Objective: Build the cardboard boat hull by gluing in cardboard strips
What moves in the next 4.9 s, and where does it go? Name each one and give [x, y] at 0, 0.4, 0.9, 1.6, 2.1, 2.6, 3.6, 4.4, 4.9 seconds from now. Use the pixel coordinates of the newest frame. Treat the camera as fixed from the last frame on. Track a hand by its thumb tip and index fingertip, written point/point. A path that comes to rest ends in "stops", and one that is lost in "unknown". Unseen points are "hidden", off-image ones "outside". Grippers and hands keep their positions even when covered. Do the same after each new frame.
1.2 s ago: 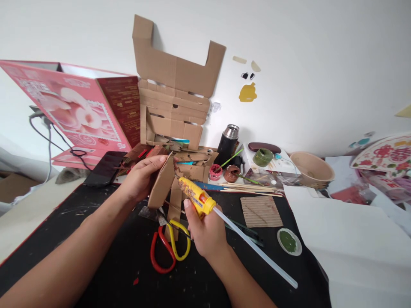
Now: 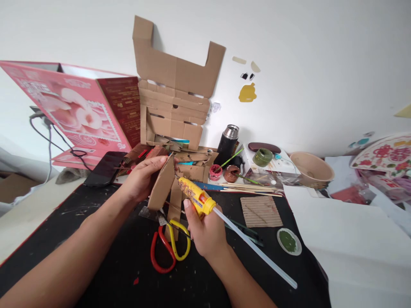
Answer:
right hand: [185, 200]/[182, 211] [185, 200]/[181, 211] [186, 199]/[182, 215] [187, 198]/[186, 217] [186, 199]/[186, 218] [185, 201]/[186, 219] [185, 202]/[184, 214] stops

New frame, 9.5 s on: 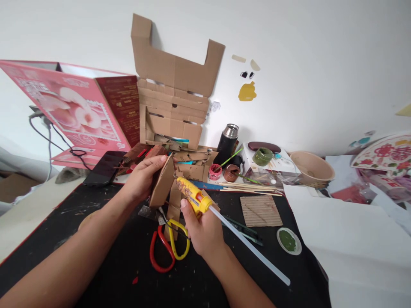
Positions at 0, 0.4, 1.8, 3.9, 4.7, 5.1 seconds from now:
left hand: [170, 158]/[173, 163] [172, 159]/[175, 164] [176, 162]/[178, 167] stops

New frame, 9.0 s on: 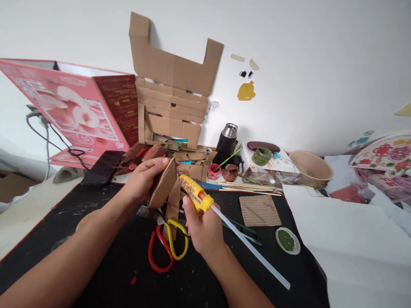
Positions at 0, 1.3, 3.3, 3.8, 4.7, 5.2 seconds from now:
brown cardboard boat hull: [163, 184] [161, 182] [157, 178] [174, 181] [189, 192] [182, 184]
yellow hot glue gun: [196, 194] [194, 196] [196, 190] [204, 189] [215, 189] [217, 185]
left hand: [173, 161]/[176, 164] [170, 157]/[173, 162] [152, 146]/[156, 148] [175, 171]/[177, 171] [197, 192]/[196, 188] [190, 177]/[188, 174]
right hand: [184, 197]/[183, 213] [182, 199]/[179, 206] [184, 195]/[185, 209] [191, 189]/[191, 204] [204, 188]/[197, 199] [206, 183]/[200, 199]

